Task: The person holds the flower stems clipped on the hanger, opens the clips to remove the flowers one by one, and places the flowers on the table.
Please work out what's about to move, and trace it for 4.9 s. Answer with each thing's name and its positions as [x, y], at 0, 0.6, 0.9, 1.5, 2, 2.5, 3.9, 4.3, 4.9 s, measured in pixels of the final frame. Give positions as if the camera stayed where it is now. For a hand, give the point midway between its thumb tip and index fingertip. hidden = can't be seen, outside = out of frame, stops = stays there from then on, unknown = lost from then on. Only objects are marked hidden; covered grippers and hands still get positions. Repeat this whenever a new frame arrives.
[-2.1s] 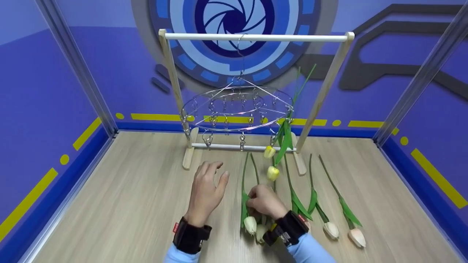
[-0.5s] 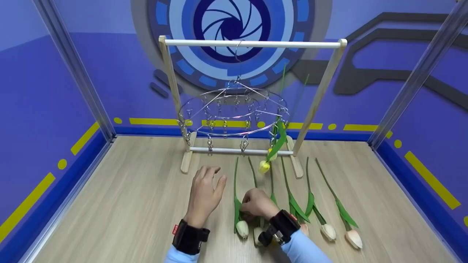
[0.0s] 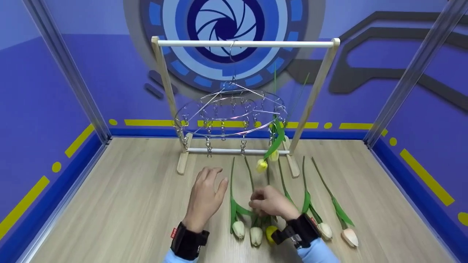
pale yellow tulip: [279, 134] [279, 134] [279, 134] [279, 134] [279, 134] [279, 134] [265, 155] [255, 159] [250, 160]
left hand: [227, 176] [238, 173] [247, 167] [253, 162] [245, 162] [237, 160] [242, 167] [257, 172] [253, 168]
right hand: [252, 206] [268, 191] [273, 183] [279, 172] [283, 150] [290, 135] [269, 155] [262, 157] [259, 156]

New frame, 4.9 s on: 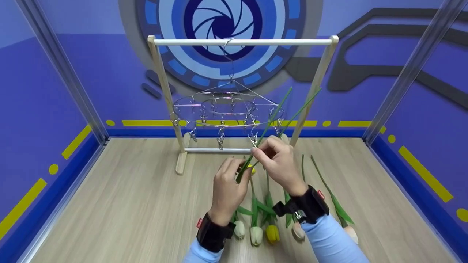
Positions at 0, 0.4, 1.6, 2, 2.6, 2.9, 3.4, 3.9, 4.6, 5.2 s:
pale yellow tulip: [249, 160] [249, 157] [248, 157] [245, 156] [243, 157] stops
right hand: [258, 155] [264, 144] [256, 139] [259, 142] [256, 143] stops

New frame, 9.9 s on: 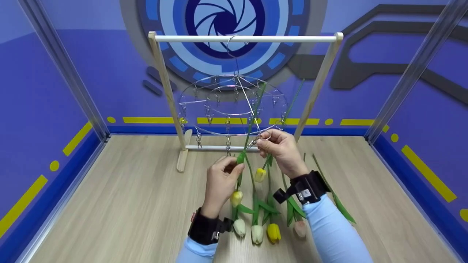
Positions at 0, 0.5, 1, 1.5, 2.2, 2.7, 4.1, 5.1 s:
pale yellow tulip: [241, 157] [241, 158] [242, 158] [241, 158] [242, 159] [240, 161] [230, 176] [227, 175]
left hand: [246, 166] [246, 166] [246, 167] [245, 167] [245, 168] [244, 169] [234, 184] [227, 184]
right hand: [262, 144] [261, 143] [262, 143] [266, 138] [271, 136] [272, 139] [290, 167] [284, 174]

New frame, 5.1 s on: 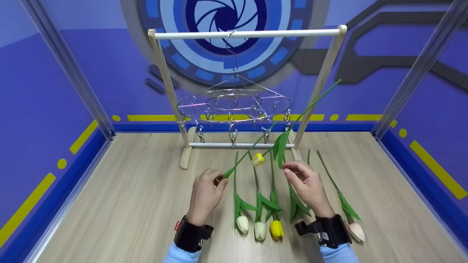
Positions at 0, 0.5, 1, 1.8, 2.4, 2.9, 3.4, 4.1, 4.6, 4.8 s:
pale yellow tulip: [229, 172] [225, 172] [224, 174] [221, 176] [219, 180] [219, 184] [220, 188] [221, 192] stops
left hand: [230, 181] [228, 181] [228, 183] [225, 186] [223, 188] [222, 191] [222, 193] [222, 198] stops
right hand: [286, 171] [281, 173] [275, 176] [266, 181] [257, 188] [254, 191] [251, 193] stops

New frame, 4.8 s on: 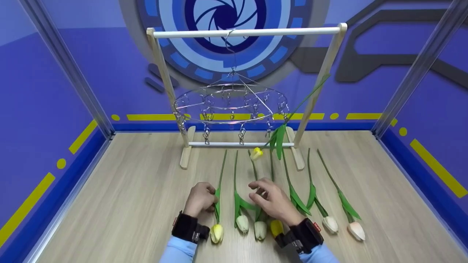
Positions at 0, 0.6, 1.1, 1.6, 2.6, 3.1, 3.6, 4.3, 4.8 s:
pale yellow tulip: [218, 194] [227, 181] stops
bright yellow tulip: [281, 131] [281, 131] [281, 131] [281, 131] [281, 131] [281, 131] [281, 131] [283, 139] [280, 144]
left hand: [219, 198] [218, 195] [223, 190] [229, 187] [250, 179] [263, 171] [274, 160] [272, 154] [273, 155]
right hand: [251, 193] [254, 191] [261, 186] [277, 175] [294, 144] [291, 131] [291, 126] [289, 126] [286, 131]

